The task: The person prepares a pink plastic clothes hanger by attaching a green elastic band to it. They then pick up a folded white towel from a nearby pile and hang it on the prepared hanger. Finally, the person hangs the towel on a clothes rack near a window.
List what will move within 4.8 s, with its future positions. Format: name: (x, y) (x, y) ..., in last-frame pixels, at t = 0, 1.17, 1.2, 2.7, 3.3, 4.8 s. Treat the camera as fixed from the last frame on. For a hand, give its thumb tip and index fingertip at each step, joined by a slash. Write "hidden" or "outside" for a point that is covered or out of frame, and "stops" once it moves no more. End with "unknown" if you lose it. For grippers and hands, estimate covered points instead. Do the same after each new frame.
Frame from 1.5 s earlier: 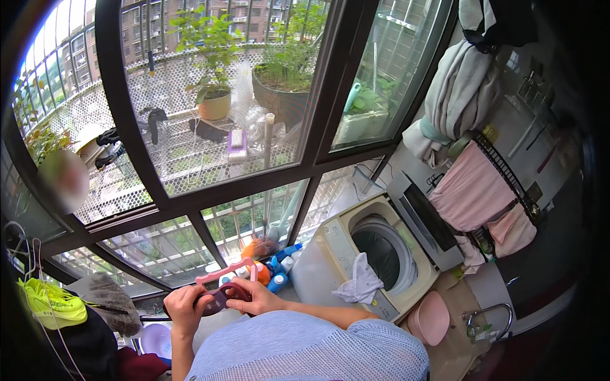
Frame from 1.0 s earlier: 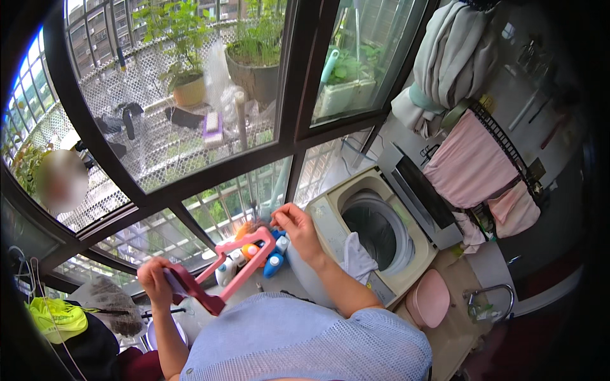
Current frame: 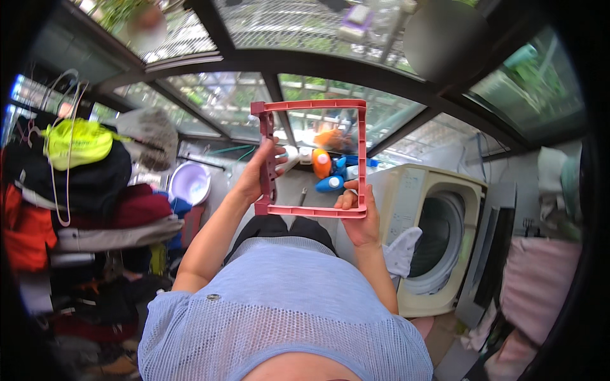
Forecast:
pink and maroon plastic folding rack: (311, 158) (241, 260) (233, 267) (204, 273) (166, 318) (133, 255)
left hand: (265, 141)/(278, 141) (227, 246)/(246, 243) (223, 251)/(242, 246) (240, 303)/(242, 297) (250, 335)/(250, 331) (258, 330)/(257, 329)
right hand: (372, 186)/(346, 184) (269, 288)/(259, 276) (266, 302)/(253, 289) (223, 273)/(226, 272) (165, 310)/(169, 309) (131, 254)/(128, 252)

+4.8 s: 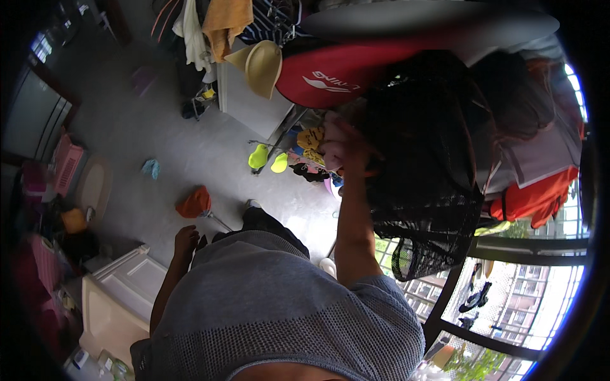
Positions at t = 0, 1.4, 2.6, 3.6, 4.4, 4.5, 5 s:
light blue cloth: (151, 169) (151, 169) (151, 169) (158, 171) (173, 111) (187, 97) (193, 90)
left hand: (194, 232)/(194, 227) (205, 291)/(207, 286) (129, 233)/(132, 231) (108, 192)/(109, 186) (112, 186)/(112, 183) stops
right hand: (355, 136)/(356, 129) (239, 226)/(240, 222) (182, 192)/(188, 196) (161, 181)/(164, 178) (176, 102)/(177, 102) (186, 91)/(192, 88) (146, 224)/(146, 228)

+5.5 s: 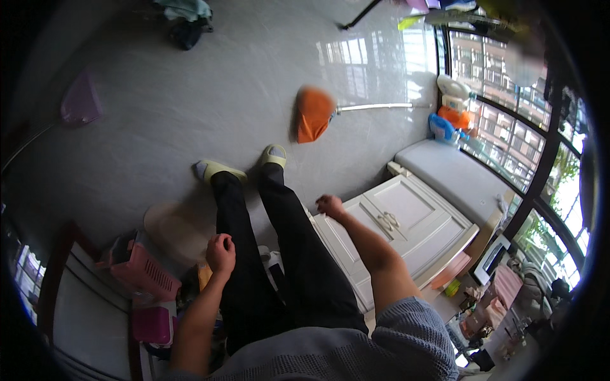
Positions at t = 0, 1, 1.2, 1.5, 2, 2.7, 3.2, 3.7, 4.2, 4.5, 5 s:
orange broom with metal handle: (334, 110) (322, 120) (284, 127) (189, 143) (171, 160) (400, 181) (427, 159) (450, 112) (459, 76) (444, 77) (466, 134)
left hand: (229, 240)/(227, 239) (250, 220)/(251, 219) (251, 223)/(252, 222) (276, 203)/(263, 188) (243, 187)/(244, 206) (250, 163)/(254, 161) (305, 169)/(307, 167) (352, 93)/(351, 95) (477, 69)/(473, 70) (455, 99)/(452, 100) (475, 91)/(471, 90)
right hand: (318, 202)/(315, 203) (327, 120)/(327, 118) (289, 130)/(289, 124) (193, 152)/(203, 140) (314, 271)/(319, 248) (368, 287)/(366, 286) (410, 191)/(411, 194) (455, 198)/(452, 192) (477, 104)/(474, 105) (480, 138)/(475, 134) (506, 172)/(504, 174)

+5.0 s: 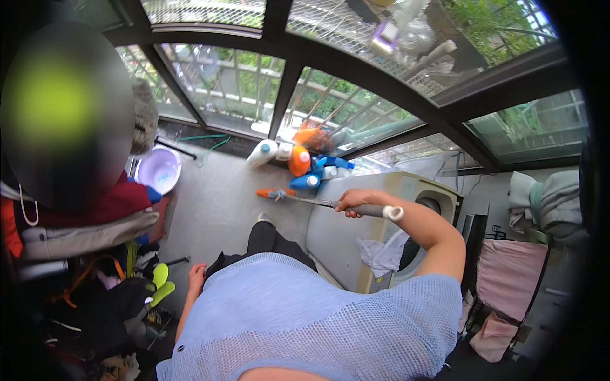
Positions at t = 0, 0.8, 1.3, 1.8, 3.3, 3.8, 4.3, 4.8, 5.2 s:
green wire hanger: (207, 143) (207, 143) (207, 143) (207, 143) (199, 151) (225, 169) (204, 164) (221, 166) (219, 172)
pale pink wire hanger: hidden hidden hidden hidden (171, 137) (171, 137) (170, 141) (173, 127) (179, 118)
left hand: (203, 267)/(206, 264) (192, 240)/(197, 237) (204, 191)/(210, 192) (209, 179)/(212, 179) (205, 173)/(206, 176) (195, 149)/(197, 147) (185, 134)/(183, 134) (174, 137)/(171, 137) (177, 147)/(176, 145)
right hand: (335, 209)/(339, 211) (346, 159)/(339, 165) (264, 230)/(265, 223) (249, 231)/(257, 216) (233, 195)/(235, 178) (229, 193)/(228, 194) (218, 186)/(218, 186) (229, 193)/(227, 192) (241, 192)/(239, 192)

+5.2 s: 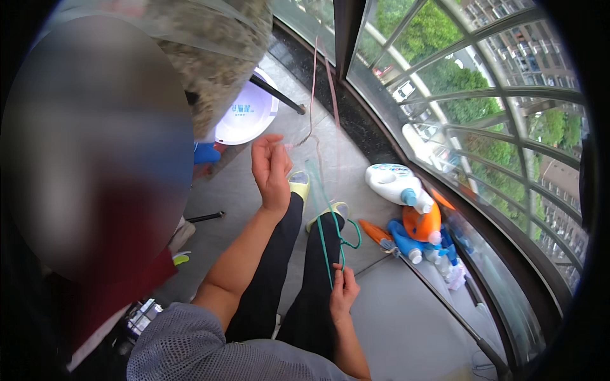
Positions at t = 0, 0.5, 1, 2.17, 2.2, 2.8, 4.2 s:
green wire hanger: (331, 224) (366, 303) (258, 369) (180, 370) (173, 379) (150, 292) (128, 297)
pale pink wire hanger: (322, 100) outside outside outside outside (132, 291) (122, 306)
left hand: (280, 146)/(280, 136) (257, 341)/(269, 337) outside (157, 359)/(158, 355) (154, 358)/(155, 353) (139, 279)/(143, 276) (127, 280)/(128, 277)
right hand: (340, 271)/(337, 265) (380, 323)/(381, 320) (282, 378)/(288, 370) (200, 360)/(201, 354) (198, 358)/(197, 351) (167, 337)/(168, 333) (136, 307)/(137, 305)

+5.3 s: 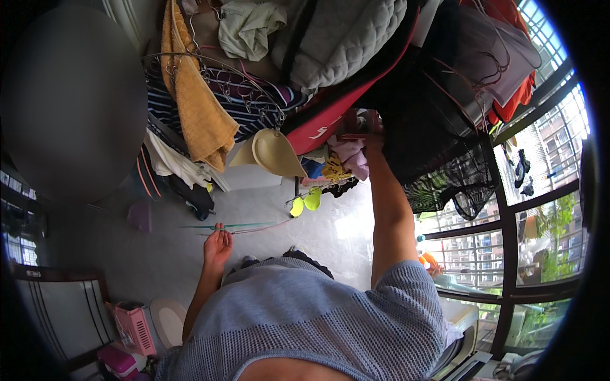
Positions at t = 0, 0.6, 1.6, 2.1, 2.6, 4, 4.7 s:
pink and maroon plastic folding rack: (360, 126) (350, 123) (360, 147) (336, 207) (343, 295) outside outside
green wire hanger: (227, 227) (244, 231) (224, 241) (264, 232) (280, 257) (223, 376) (253, 359)
pale pink wire hanger: (250, 230) (257, 230) (243, 249) (272, 244) (279, 263) hidden hidden
left hand: (216, 229)/(217, 224) (228, 234)/(228, 229) (214, 243)/(218, 240) (251, 243)/(254, 238) (270, 255)/(274, 259) (212, 378)/(207, 377) (227, 363)/(223, 363)
right hand: (364, 122)/(363, 121) (358, 135)/(360, 130) (376, 161)/(375, 157) (367, 224)/(364, 228) (323, 307)/(321, 309) outside outside

